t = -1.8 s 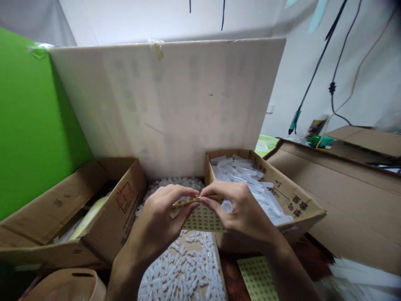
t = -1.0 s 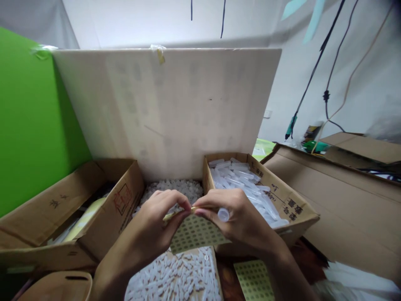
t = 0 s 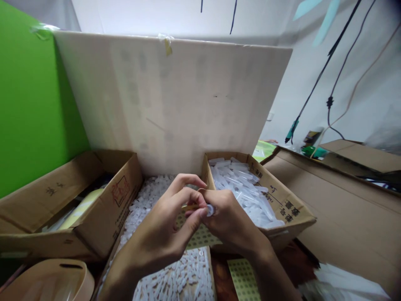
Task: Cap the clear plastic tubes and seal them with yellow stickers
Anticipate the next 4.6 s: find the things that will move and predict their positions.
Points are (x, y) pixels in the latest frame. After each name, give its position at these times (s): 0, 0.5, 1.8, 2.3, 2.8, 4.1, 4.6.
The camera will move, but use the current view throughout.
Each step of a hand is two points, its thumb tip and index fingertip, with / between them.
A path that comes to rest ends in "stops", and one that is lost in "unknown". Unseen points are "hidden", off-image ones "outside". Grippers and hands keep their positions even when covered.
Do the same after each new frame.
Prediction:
yellow sticker sheet: (202, 236) (203, 233) (181, 216) (187, 217) (169, 232) (175, 268) (175, 268)
clear plastic tube: (209, 211) (210, 211) (219, 189) hidden hidden hidden hidden
clear plastic tube: hidden hidden hidden hidden hidden (234, 182) (206, 182)
white plastic nozzle tip: hidden hidden hidden hidden hidden (188, 202) (186, 183)
left hand: (203, 209)/(204, 216) (203, 211)/(203, 215) (180, 211)/(174, 216) (178, 224)/(179, 227) (181, 214)/(178, 210) (184, 206)/(191, 209) (187, 186)/(188, 182)
right hand: (191, 209)/(196, 216) (195, 210)/(197, 216) (220, 195)/(213, 183) (98, 290)/(86, 274) (149, 202)/(149, 201) (233, 183)/(231, 180) (210, 184)/(210, 180)

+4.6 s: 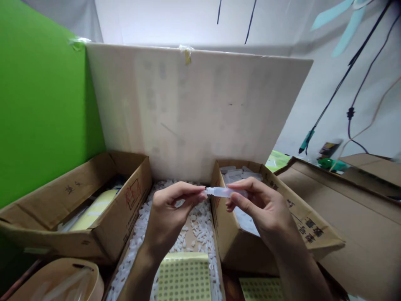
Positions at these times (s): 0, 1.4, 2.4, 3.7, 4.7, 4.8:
clear plastic tube: (226, 192) (217, 205) (238, 192) (235, 198) (245, 193) (252, 190)
white plastic nozzle tip: (205, 192) (208, 203) hidden hidden hidden hidden
small white plastic cap: hidden hidden hidden (214, 194) (226, 191) (230, 186)
left hand: (205, 196)/(207, 192) (216, 212)/(220, 191) (179, 222)/(180, 225) (213, 196)/(209, 193) (201, 241)/(199, 224) (183, 268)/(187, 246)
right hand: (231, 195)/(229, 190) (216, 208)/(217, 212) (236, 190)/(241, 198) (223, 198)/(228, 197) (229, 189)/(237, 187) (234, 185)/(241, 184)

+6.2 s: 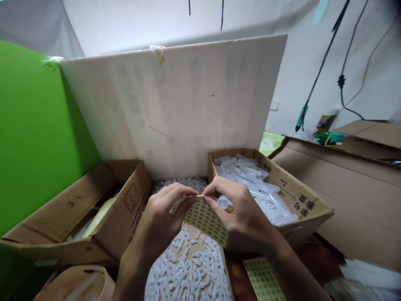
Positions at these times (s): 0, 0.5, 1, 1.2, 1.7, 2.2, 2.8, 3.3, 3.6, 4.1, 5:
yellow sticker sheet: (204, 219) (206, 204) (203, 205) (198, 209) (193, 240) (203, 243) (214, 254) (209, 258) (209, 259) (207, 264) (211, 261)
clear plastic tube: (223, 202) (227, 201) (226, 197) (228, 194) (228, 202) (229, 211) (231, 216) (227, 215) (227, 216) (228, 218) (215, 219)
left hand: (195, 198)/(198, 198) (196, 194)/(199, 199) (196, 193)/(200, 196) (193, 192)/(197, 197) (190, 200)/(195, 202) (193, 211)/(197, 217) (196, 213)/(200, 217) (193, 212)/(197, 216) (192, 212)/(195, 218) (195, 216)/(196, 219) (205, 215)/(207, 227)
right hand: (206, 198)/(205, 203) (207, 195)/(206, 202) (209, 191)/(207, 199) (203, 190)/(205, 200) (198, 200)/(196, 207) (204, 212)/(202, 219) (204, 219)/(202, 223) (202, 218)/(199, 221) (202, 219)/(199, 223) (200, 224)/(199, 229) (196, 221)/(208, 232)

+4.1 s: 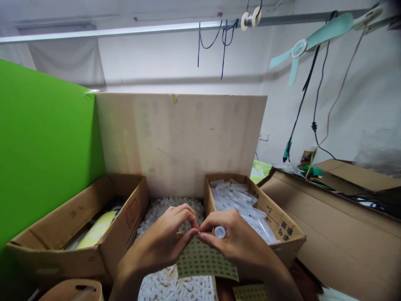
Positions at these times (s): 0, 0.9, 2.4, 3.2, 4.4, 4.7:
yellow sticker sheet: (204, 258) (207, 260) (208, 267) (215, 275) (194, 240) (184, 271)
clear plastic tube: (220, 232) (210, 233) (219, 233) (217, 237) hidden hidden
left hand: (194, 229)/(195, 232) (203, 227)/(204, 236) (213, 232)/(217, 230) (218, 230)/(218, 243) (195, 232)/(189, 232) (184, 259)/(182, 252)
right hand: (197, 236)/(196, 240) (194, 234)/(203, 244) (202, 238)/(206, 248) (197, 235)/(211, 253) outside (209, 203)/(208, 204)

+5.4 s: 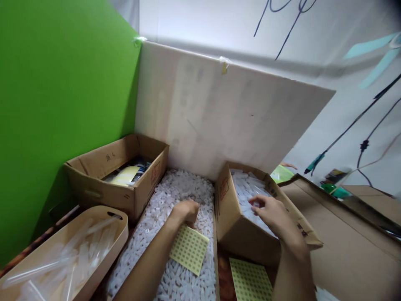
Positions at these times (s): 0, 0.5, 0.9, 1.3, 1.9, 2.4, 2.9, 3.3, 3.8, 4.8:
clear plastic tube: (256, 203) (253, 186) (247, 193) (254, 189) (250, 193) (254, 197) (262, 195) (258, 195) (243, 202) (260, 196)
white plastic nozzle tip: hidden (216, 189) (230, 186) (233, 185) (236, 187) (242, 191) (244, 188) (242, 192) hidden hidden
small white plastic cap: hidden hidden hidden hidden hidden hidden hidden (211, 196) (224, 200) (239, 191)
right hand: (254, 206)/(248, 204) (247, 186)/(248, 182) (237, 191)/(235, 185) (260, 186)/(264, 188) (248, 190)/(251, 190) (243, 190)/(252, 201) (249, 191)/(250, 190) (252, 196)/(249, 193) (238, 204)/(235, 202) (252, 194)/(253, 194)

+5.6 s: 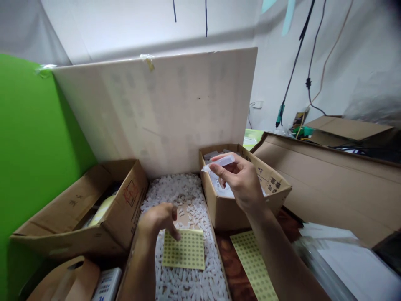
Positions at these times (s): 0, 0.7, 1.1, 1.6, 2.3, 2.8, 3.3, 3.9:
yellow sticker sheet: (184, 249) (195, 210) (197, 216) (200, 215) (200, 219) (199, 219) (197, 218) (200, 224)
clear plastic tube: (221, 163) (203, 184) (206, 195) (207, 193) (203, 200) (202, 200) (203, 198) (200, 201)
left hand: (177, 240)/(175, 226) (188, 198)/(183, 199) (189, 196)/(183, 199) (189, 195)/(187, 194) (184, 199)/(184, 203) (182, 198)/(182, 203) (180, 196)/(182, 205) (191, 197)/(193, 207)
right hand: (208, 164)/(212, 163) (192, 193)/(193, 190) (193, 197)/(189, 201) (195, 196)/(193, 201) (196, 202)/(192, 205) (196, 204)/(190, 207) (195, 201)/(190, 204) (193, 205)/(196, 209)

